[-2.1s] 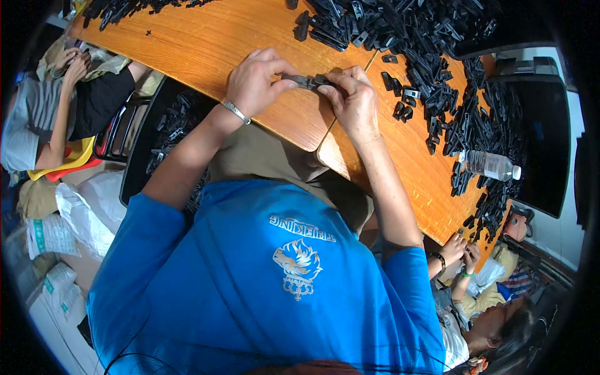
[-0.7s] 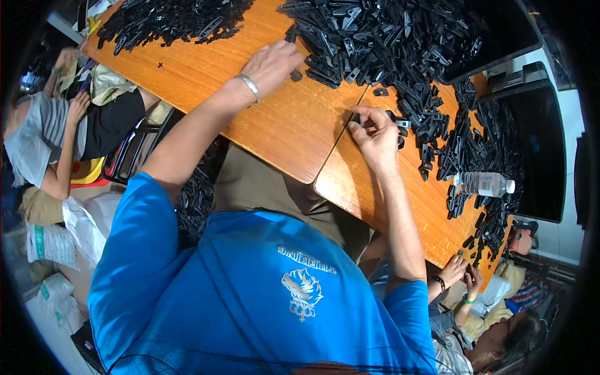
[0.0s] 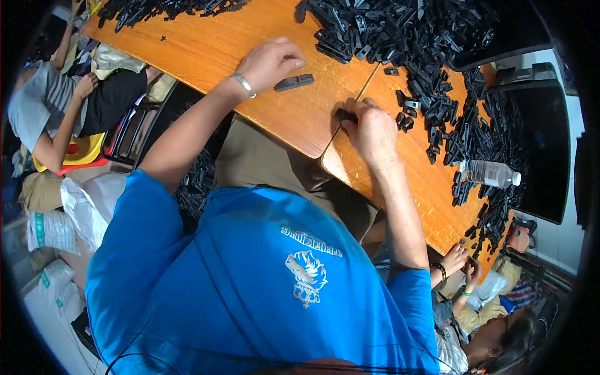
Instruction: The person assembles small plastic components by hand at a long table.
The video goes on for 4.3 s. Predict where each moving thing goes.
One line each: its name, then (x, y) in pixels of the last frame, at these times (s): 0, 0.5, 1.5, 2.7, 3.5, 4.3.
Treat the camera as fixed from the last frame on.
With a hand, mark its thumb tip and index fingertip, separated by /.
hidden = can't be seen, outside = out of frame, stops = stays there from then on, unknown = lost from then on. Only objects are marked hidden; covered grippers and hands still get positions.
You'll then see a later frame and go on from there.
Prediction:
small black plastic cap: (345, 115) (316, 79) hidden hidden hidden hidden
long black plastic clip body: (332, 53) (332, 53) (338, 56) (314, 79) hidden hidden
small black plastic cap: (400, 121) (400, 121) (399, 93) (338, 79) hidden hidden
long black plastic clip body: hidden hidden hidden (311, 48) (311, 48) (326, 88)
small black plastic cap: (408, 124) (408, 124) (408, 124) (408, 124) (395, 123) (368, 118)
left hand: (300, 67)/(298, 64) (287, 88)/(284, 78) (331, 55)/(337, 45) (310, 83)/(309, 72) (222, 81)/(228, 72) (315, 92)/(318, 85)
right hand: (348, 122)/(348, 108) (321, 89)/(322, 77) (397, 100)/(401, 89) (337, 88)/(338, 75) (392, 129)/(393, 112) (363, 128)/(367, 115)

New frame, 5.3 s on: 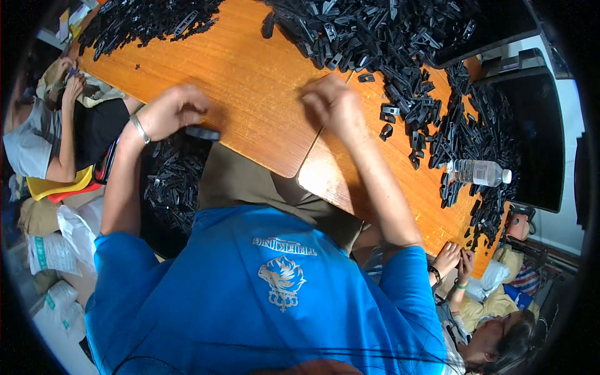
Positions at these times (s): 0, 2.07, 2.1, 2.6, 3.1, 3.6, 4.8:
long black plastic clip body: hidden (302, 79) (302, 79) (302, 79) (305, 97) (289, 93) hidden
small black plastic cap: hidden (324, 87) (324, 87) (327, 87) (330, 105) (314, 96) hidden
left hand: (198, 119)/(206, 111) (276, 109)/(273, 102) (277, 110)/(274, 102) (236, 92)/(252, 72) (299, 103)/(306, 92) (284, 97)/(285, 85) (308, 54)/(321, 46)
right hand: (307, 99)/(306, 91) (298, 113)/(296, 99) (294, 111)/(290, 96) (332, 91)/(327, 77) (336, 111)/(335, 100) (313, 103)/(317, 91) (331, 63)/(330, 55)

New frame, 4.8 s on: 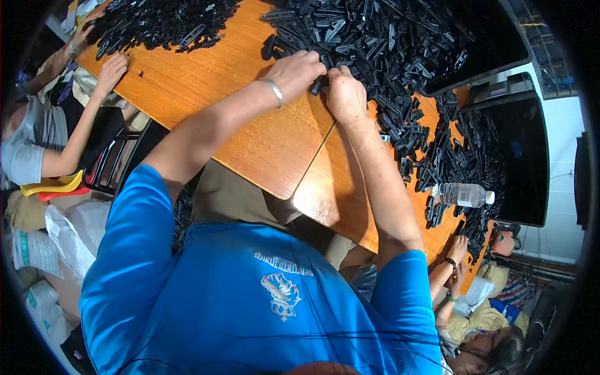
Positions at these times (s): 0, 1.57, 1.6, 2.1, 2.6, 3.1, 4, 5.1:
long black plastic clip body: (317, 84) (285, 121) (284, 120) (180, 151) hidden hidden hidden hidden
small black plastic cap: hidden (302, 121) (301, 121) (189, 143) hidden hidden hidden hidden
long black plastic clip body: hidden hidden hidden hidden (338, 88) (324, 87) (287, 125) (196, 157)
small black plastic cap: hidden hidden hidden hidden (339, 113) (331, 138) (312, 139) (205, 165)
left hand: (309, 78)/(322, 71) (282, 125)/(280, 116) (281, 124)/(279, 116) (184, 136)/(192, 124) (307, 95)/(310, 86) (312, 83)/(312, 77) (274, 120)/(284, 112) (201, 130)/(213, 123)
right hand: (329, 88)/(329, 79) (300, 129)/(303, 119) (296, 128)/(299, 118) (353, 98)/(352, 90) (336, 120)/(341, 108) (327, 146)/(334, 137) (307, 148)/(312, 136) (262, 143)/(263, 130)

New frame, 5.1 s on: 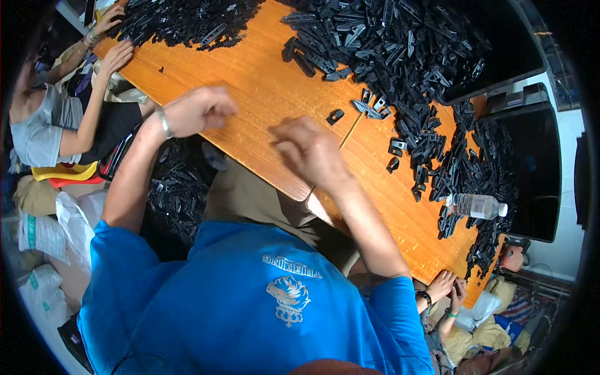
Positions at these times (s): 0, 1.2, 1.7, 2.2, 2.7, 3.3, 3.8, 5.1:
long black plastic clip body: (305, 64) (291, 116) (289, 115) (266, 125) hidden hidden hidden hidden
small black plastic cap: (335, 116) (320, 128) (311, 117) (280, 132) hidden hidden hidden hidden
long black plastic clip body: (367, 110) (367, 110) (367, 110) (367, 110) (351, 118) (319, 121) (319, 119) hidden
small black plastic cap: (367, 96) (367, 96) (367, 96) (367, 96) (367, 96) (351, 124) (334, 152) hidden
left hand: (219, 129)/(232, 123) (283, 117)/(281, 106) (282, 118)/(279, 109) (252, 127)/(254, 119) (346, 117)/(358, 105) (311, 122)/(320, 106) (322, 146)/(320, 147) (278, 88)/(286, 75)
right hand: (279, 146)/(281, 133) (323, 134)/(325, 128) (307, 125)/(311, 113) (287, 134)/(290, 123) (353, 126)/(358, 121) (350, 112)/(354, 109) (329, 156)/(332, 144) (277, 346)/(258, 322)

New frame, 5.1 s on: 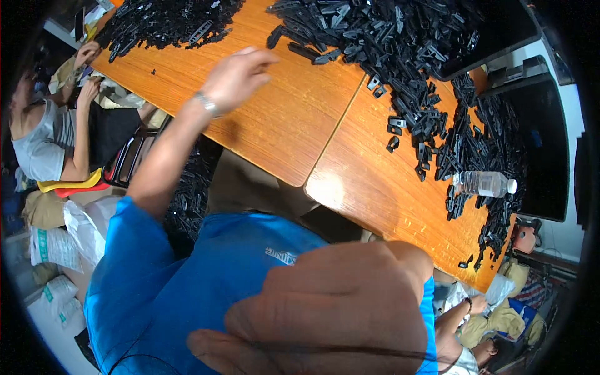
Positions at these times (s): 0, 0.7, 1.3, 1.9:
long black plastic clip body: (303, 52) (303, 82) (298, 108) (314, 105)
small black plastic cap: (380, 92) (378, 91) (370, 100) (340, 132)
left hand: (263, 77)/(270, 63) (301, 88)/(298, 80) (292, 89)/(310, 88) (302, 105)/(310, 92)
right hand: (252, 331)/(225, 302) (385, 111)/(378, 99) (375, 106)/(371, 94) (340, 142)/(344, 132)

